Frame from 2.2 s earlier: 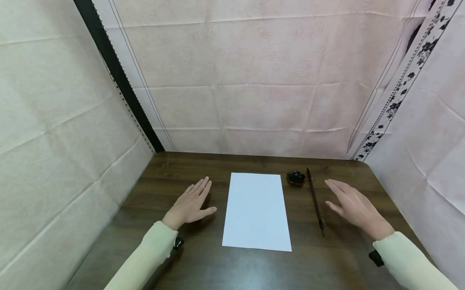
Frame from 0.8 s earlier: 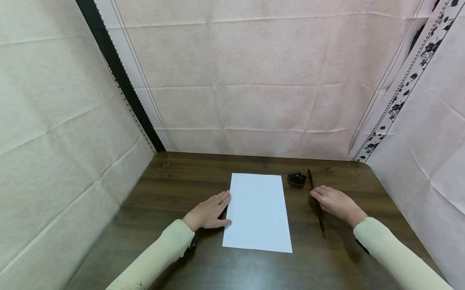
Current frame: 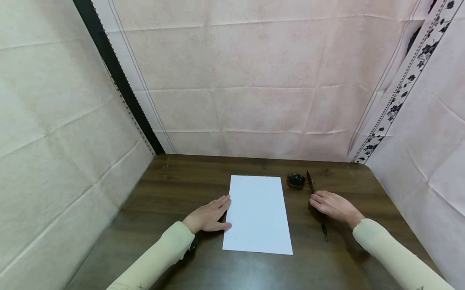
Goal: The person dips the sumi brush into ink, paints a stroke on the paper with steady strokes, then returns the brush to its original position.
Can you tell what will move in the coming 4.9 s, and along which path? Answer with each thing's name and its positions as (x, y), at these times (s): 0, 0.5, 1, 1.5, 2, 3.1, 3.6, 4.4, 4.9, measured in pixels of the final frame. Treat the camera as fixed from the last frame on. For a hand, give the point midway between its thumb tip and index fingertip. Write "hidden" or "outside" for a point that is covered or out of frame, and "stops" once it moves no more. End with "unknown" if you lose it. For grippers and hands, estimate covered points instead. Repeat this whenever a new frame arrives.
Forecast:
dark sumi brush: (316, 202) (314, 202) (312, 199) (313, 194) (317, 180) (321, 153) (314, 157) (310, 163) (310, 164)
right hand: (315, 201) (313, 202) (312, 200) (312, 192) (314, 179) (314, 156) (309, 161) (303, 167) (303, 167)

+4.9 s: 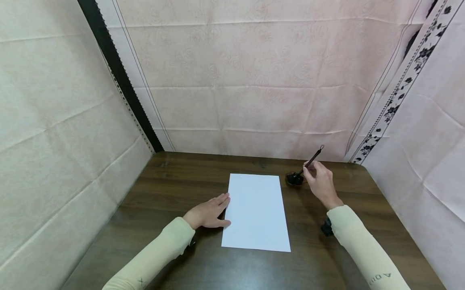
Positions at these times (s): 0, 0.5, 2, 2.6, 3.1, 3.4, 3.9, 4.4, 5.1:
right hand: (302, 167) (305, 162) (300, 164) (302, 163) (303, 163) (303, 164) (307, 161) (310, 162) (312, 163)

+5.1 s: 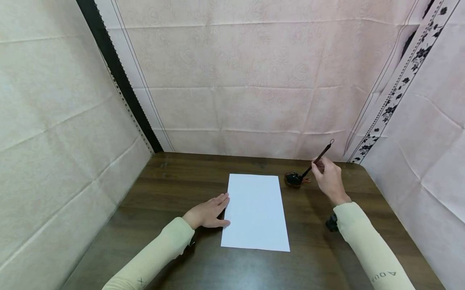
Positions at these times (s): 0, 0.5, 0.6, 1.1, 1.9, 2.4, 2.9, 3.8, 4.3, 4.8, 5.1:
dark sumi brush: (316, 160) (315, 161) (315, 161) (313, 158) (312, 160) (313, 161) (314, 162) (315, 152) (304, 150) (280, 155) (269, 160)
right hand: (311, 163) (311, 163) (311, 163) (309, 160) (308, 162) (309, 163) (309, 164) (310, 154) (297, 153) (273, 159) (262, 165)

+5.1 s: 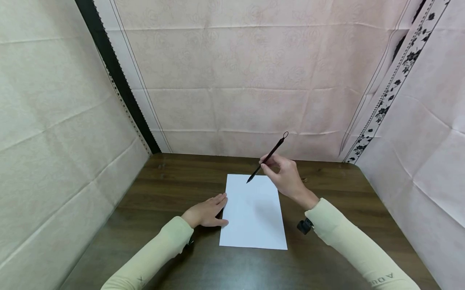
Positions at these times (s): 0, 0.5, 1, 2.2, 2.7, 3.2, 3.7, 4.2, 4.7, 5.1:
dark sumi brush: (266, 160) (256, 169) (251, 175) (248, 183) (251, 183) (258, 182) (263, 182) (268, 182) (274, 183) (275, 181)
right hand: (259, 164) (250, 172) (245, 180) (243, 187) (247, 187) (253, 186) (258, 187) (263, 187) (269, 188) (271, 184)

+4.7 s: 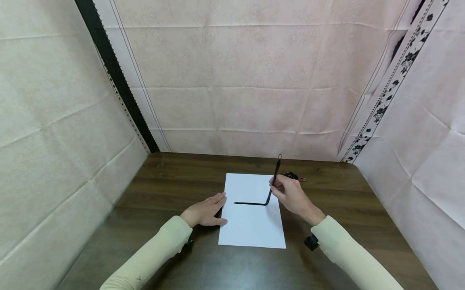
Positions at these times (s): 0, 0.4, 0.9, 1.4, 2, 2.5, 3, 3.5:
dark sumi brush: (273, 182) (275, 180) (288, 165) (302, 156) (307, 167) (306, 176) (305, 185) (306, 193)
right hand: (268, 187) (270, 183) (283, 169) (298, 159) (304, 168) (304, 177) (303, 187) (304, 192)

